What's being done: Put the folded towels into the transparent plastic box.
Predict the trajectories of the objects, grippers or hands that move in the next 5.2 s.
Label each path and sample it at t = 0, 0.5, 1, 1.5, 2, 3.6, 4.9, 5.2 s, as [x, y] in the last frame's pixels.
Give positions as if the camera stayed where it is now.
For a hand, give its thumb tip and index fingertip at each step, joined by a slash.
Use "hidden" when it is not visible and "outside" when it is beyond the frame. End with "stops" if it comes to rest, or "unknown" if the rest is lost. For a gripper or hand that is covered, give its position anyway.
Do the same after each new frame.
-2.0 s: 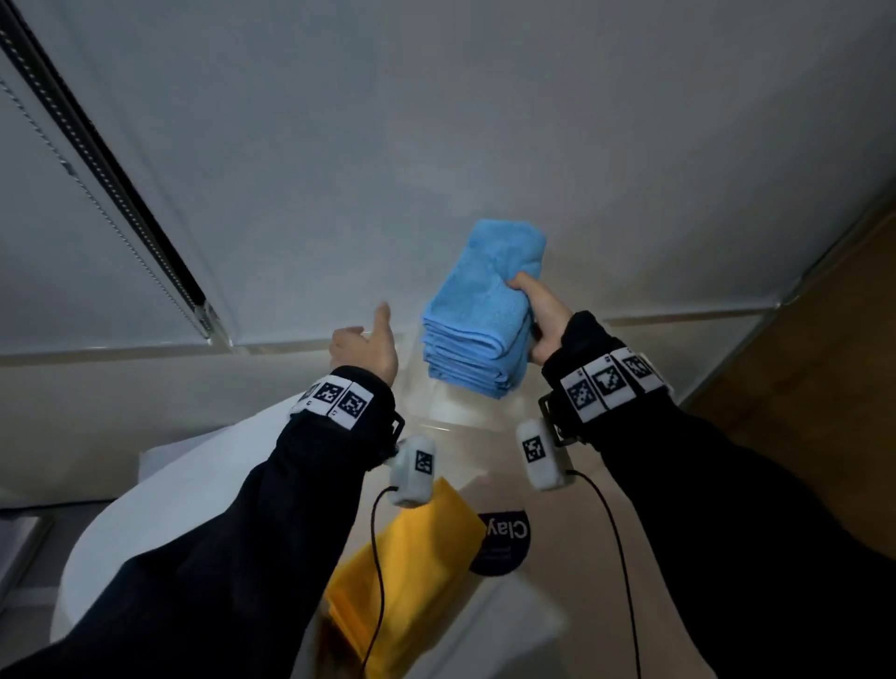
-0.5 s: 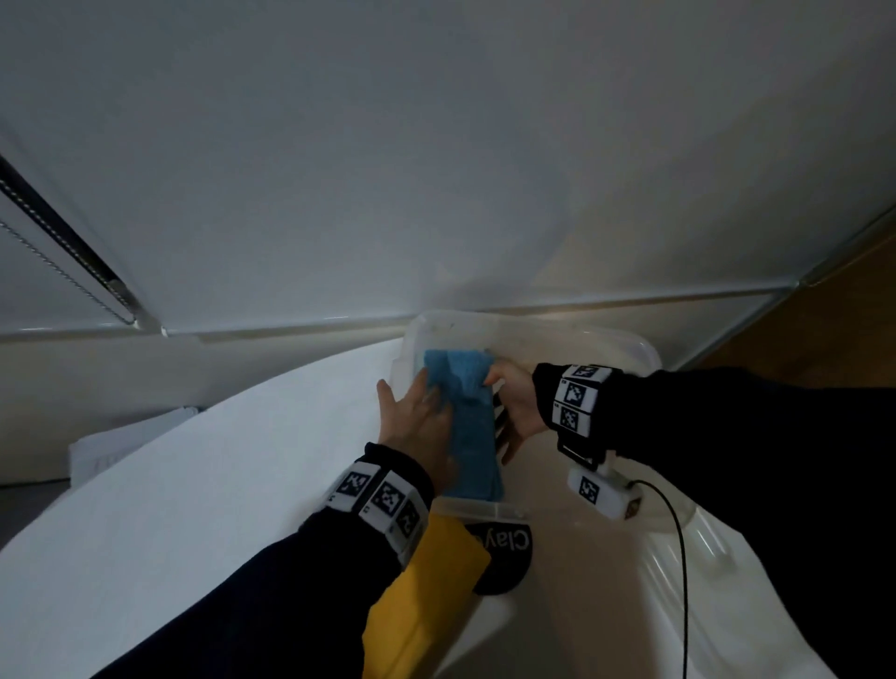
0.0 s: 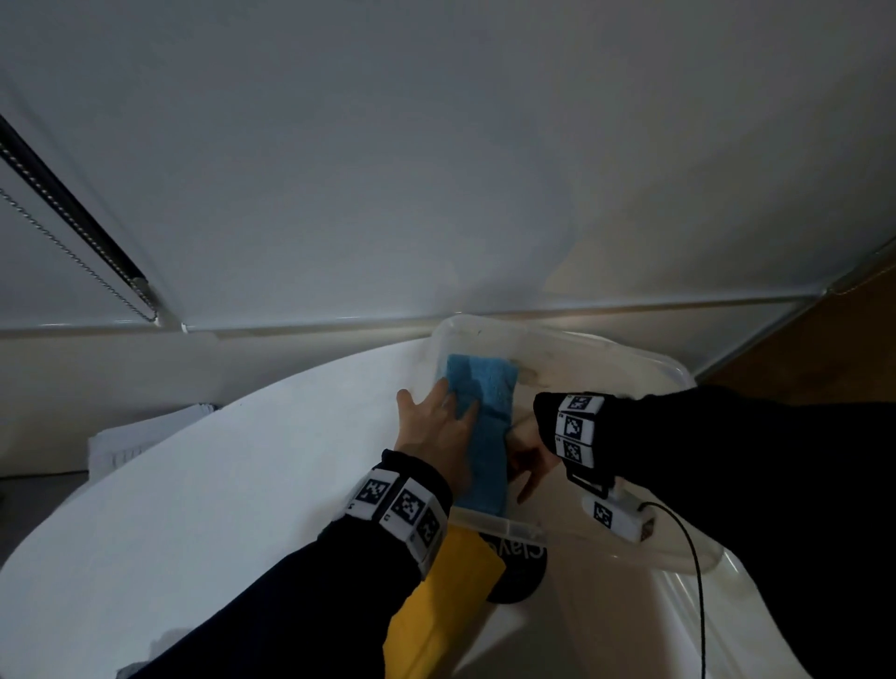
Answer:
stack of folded blue towels: [483, 427] [468, 393] stops
stack of folded yellow towels: [440, 602] [440, 602] [440, 602] [430, 630] outside [608, 469] [597, 468] [597, 438]
left hand: [477, 462]/[480, 391] [474, 440]/[472, 404] [384, 487]/[369, 479] [455, 616]/[411, 616] outside/[655, 646] [638, 436]/[600, 454] [598, 472]/[603, 413] [611, 461]/[597, 408]
right hand: [494, 461]/[483, 477] [516, 459]/[530, 458] [503, 504]/[497, 510] [441, 611]/[468, 607] outside/[644, 651] [695, 450]/[712, 410] [686, 444]/[690, 408] [686, 452]/[676, 417]

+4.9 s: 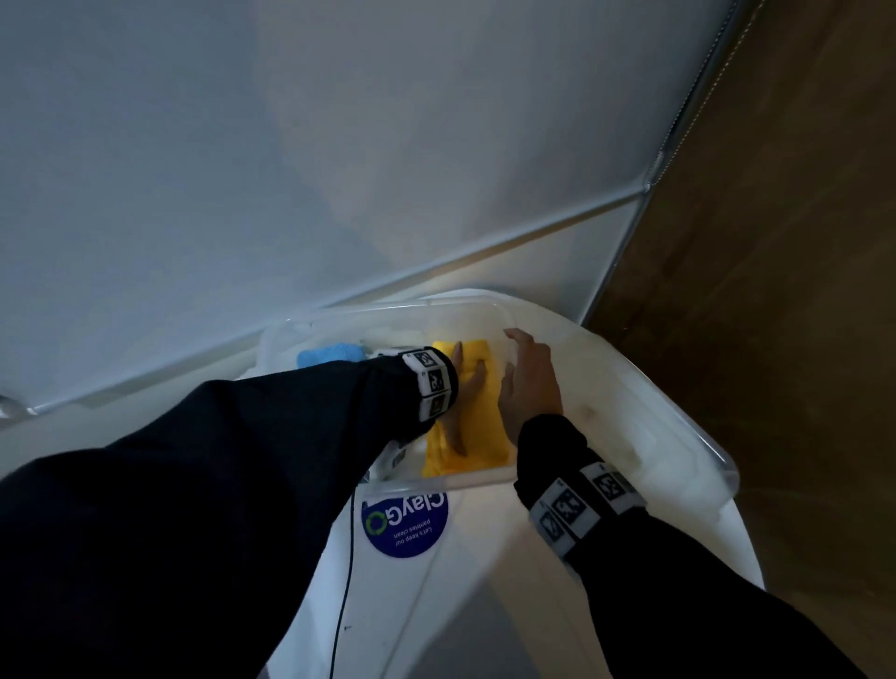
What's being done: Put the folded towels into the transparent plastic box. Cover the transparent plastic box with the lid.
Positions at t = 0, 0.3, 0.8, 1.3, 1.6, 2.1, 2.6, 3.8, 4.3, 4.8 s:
stack of folded yellow towels: [469, 409] [462, 389] stops
stack of folded gray towels: outside outside outside outside outside [273, 369] [391, 376] [401, 400] stops
left hand: [467, 412]/[466, 358] [432, 400]/[424, 357] [127, 603]/[105, 586] outside [112, 659]/outside [259, 320]/[236, 336] [377, 351]/[386, 367] [390, 361]/[406, 351] unknown
right hand: [512, 363]/[508, 330] [513, 370]/[500, 342] [226, 526]/[212, 521] outside [185, 636]/[190, 648] [319, 391]/[335, 364] [377, 381]/[394, 362] [389, 440]/[402, 447] unknown

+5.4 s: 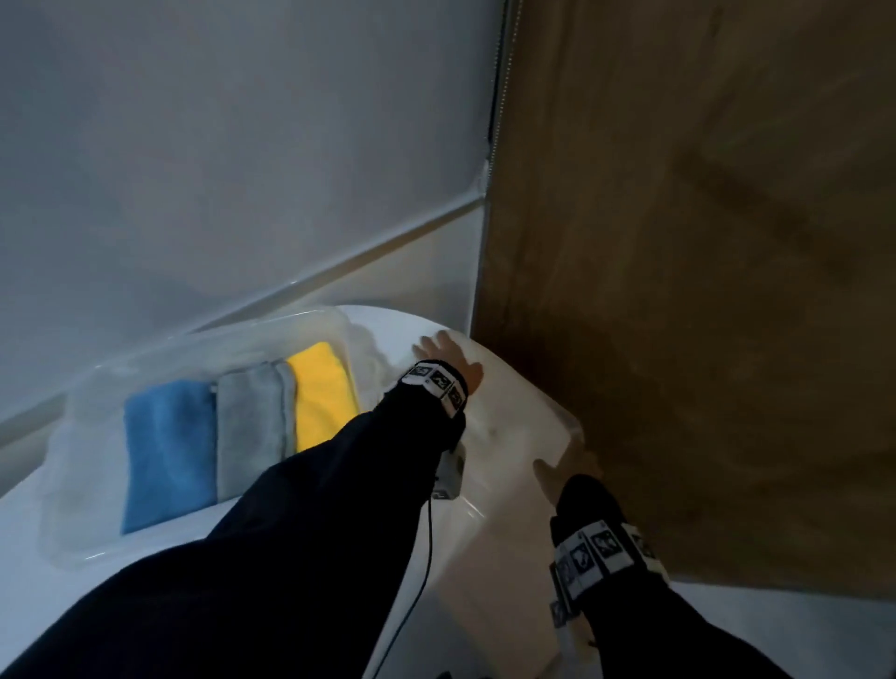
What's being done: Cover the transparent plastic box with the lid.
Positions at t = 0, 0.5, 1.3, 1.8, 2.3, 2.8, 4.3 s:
transparent lid with handle: [497, 427] [487, 427] [539, 395] [269, 348] [220, 415] [235, 411] [207, 420]
transparent plastic box: [210, 431] [210, 431] [210, 431] [210, 431] [210, 431] [210, 431] [217, 457]
left hand: [478, 364]/[437, 336] [438, 406]/[433, 369] [475, 340]/[430, 331] [83, 333]/[34, 298] [62, 448]/[41, 428] [83, 434]/[58, 425] [84, 498]/[57, 454]
right hand: [536, 460]/[574, 437] [550, 467]/[575, 441] [629, 420]/[641, 410] [398, 330]/[417, 301] [333, 349]/[348, 321] [341, 351]/[361, 330] [294, 318]/[333, 303]

